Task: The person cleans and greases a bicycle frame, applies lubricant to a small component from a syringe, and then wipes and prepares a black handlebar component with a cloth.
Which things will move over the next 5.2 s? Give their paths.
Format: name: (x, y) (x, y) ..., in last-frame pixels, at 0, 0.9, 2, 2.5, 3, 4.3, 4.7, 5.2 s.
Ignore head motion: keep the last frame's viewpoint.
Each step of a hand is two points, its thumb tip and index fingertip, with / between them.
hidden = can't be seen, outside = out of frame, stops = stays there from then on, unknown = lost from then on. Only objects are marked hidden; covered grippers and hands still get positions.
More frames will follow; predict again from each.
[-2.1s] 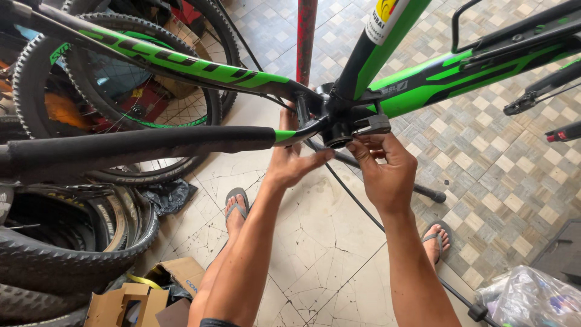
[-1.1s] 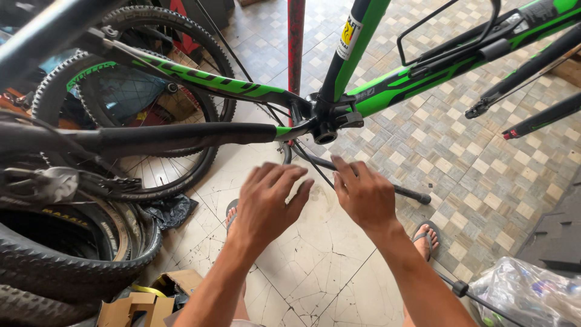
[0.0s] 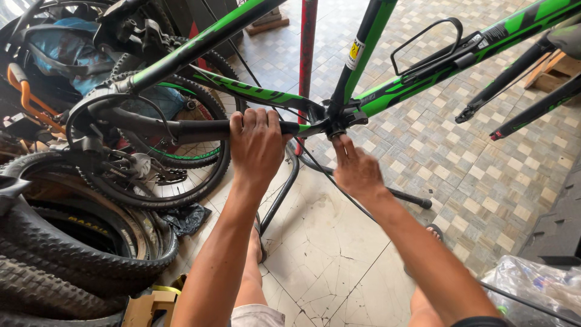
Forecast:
blue grease syringe: hidden hidden outside outside outside (326, 175) (329, 179) (329, 179)
left hand: (290, 133)/(270, 116) (302, 136)/(281, 123) outside outside outside (320, 181)/(320, 180) (319, 185)/(321, 186) (319, 186)/(321, 187)
right hand: (340, 166)/(337, 135) (355, 178)/(351, 146) unknown

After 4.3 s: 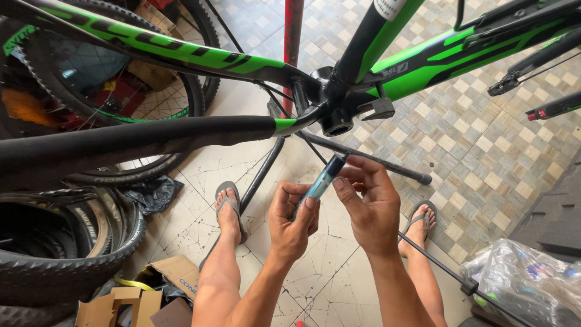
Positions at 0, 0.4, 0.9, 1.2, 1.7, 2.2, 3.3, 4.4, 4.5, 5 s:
blue grease syringe: (319, 187) (322, 193) (322, 193) (321, 193) (317, 193) (301, 187) (295, 185) (302, 184) (305, 185) (312, 192)
left hand: (310, 197)/(310, 192) (308, 205)/(312, 201) (309, 207)/(311, 203) (308, 207)/(311, 203) (305, 204)/(306, 201) (291, 197)/(292, 196) (282, 197)/(285, 194) (286, 198)/(288, 195) (289, 198)/(291, 196) (296, 203)/(300, 201)
right hand: (336, 184)/(348, 159) (336, 192)/(350, 156) (335, 193)/(349, 161) (335, 193)/(348, 161) (330, 194)/(341, 165) (343, 177)/(350, 134) (337, 177)/(354, 133) (372, 189)/(349, 146) (361, 197)/(353, 156) (358, 200)/(346, 163)

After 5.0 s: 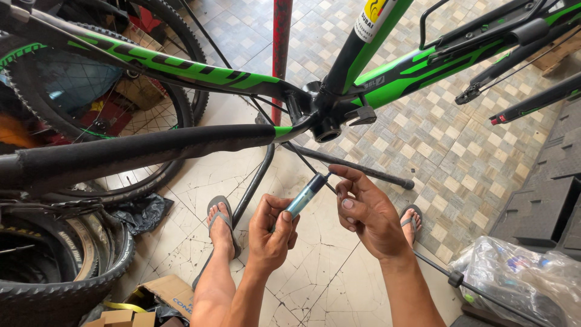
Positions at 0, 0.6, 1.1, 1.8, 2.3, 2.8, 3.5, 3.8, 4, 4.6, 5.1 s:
blue grease syringe: (302, 199) (295, 195) (296, 197) (295, 200) (251, 218) (262, 275) outside outside outside outside (288, 242)
left hand: (288, 210)/(291, 208) (283, 204)/(284, 204) (285, 206)/(285, 206) (280, 210)/(281, 208) (235, 232)/(237, 230) (242, 292)/(246, 283) outside outside outside outside (273, 265)/(269, 252)
right hand: (346, 203)/(333, 170) (374, 174)/(339, 141) (363, 174)/(348, 141) (359, 177)/(335, 138) (323, 183)/(326, 137) (331, 260)/(315, 208) outside outside outside outside outside

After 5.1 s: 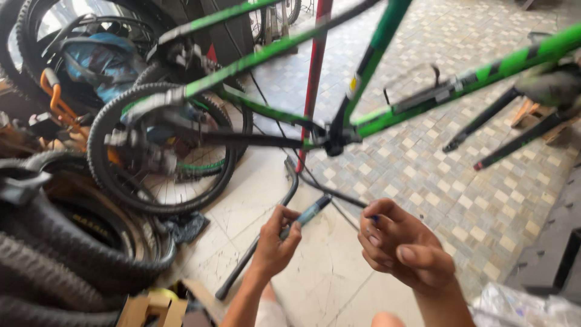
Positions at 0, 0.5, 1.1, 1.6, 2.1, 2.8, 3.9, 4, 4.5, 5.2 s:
blue grease syringe: (308, 215) (292, 216) (284, 204) (278, 196) (278, 192) (278, 196) stops
left hand: (298, 226)/(296, 220) (291, 221)/(284, 217) (263, 237)/(261, 239) (275, 198)/(274, 200) (275, 193)/(274, 196) (275, 198)/(274, 200) stops
right hand: (407, 252)/(367, 211) (278, 26)/(265, 20) (290, 125)/(281, 129) (319, 150)/(309, 156) (338, 158)/(319, 169) (339, 159)/(325, 170) (334, 166)/(331, 177) (334, 165)/(331, 175) (334, 164)/(330, 174) (330, 161)/(328, 173)

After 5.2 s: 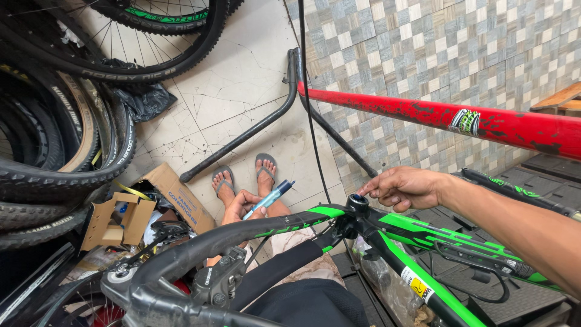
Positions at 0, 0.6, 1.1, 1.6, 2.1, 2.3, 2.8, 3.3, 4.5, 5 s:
right hand: (377, 195)/(360, 195) (385, 201)/(361, 191) (392, 207)/(352, 195) (405, 195)/(358, 183) (393, 189)/(364, 191) (392, 197)/(363, 195) (387, 207)/(356, 196) (399, 204)/(363, 193) (406, 188)/(372, 188) (401, 202)/(368, 189)

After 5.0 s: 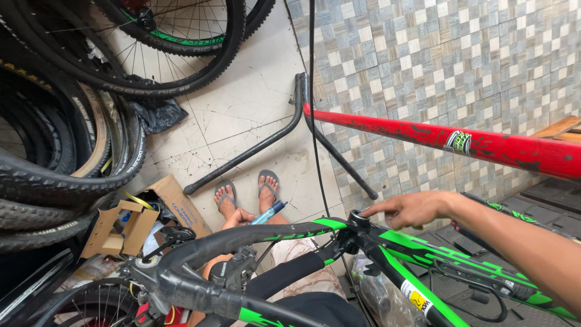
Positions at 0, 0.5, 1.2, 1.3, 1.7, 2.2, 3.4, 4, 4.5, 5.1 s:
blue grease syringe: (265, 216) (277, 209) (281, 247) (300, 256) (372, 315) outside outside outside outside hidden
left hand: (255, 227)/(253, 218) (257, 234)/(255, 224) (283, 249)/(274, 248) (297, 263)/(289, 258) (368, 324)/(364, 306) outside outside outside outside outside
right hand: (397, 225)/(366, 212) (416, 221)/(387, 217) outside unknown

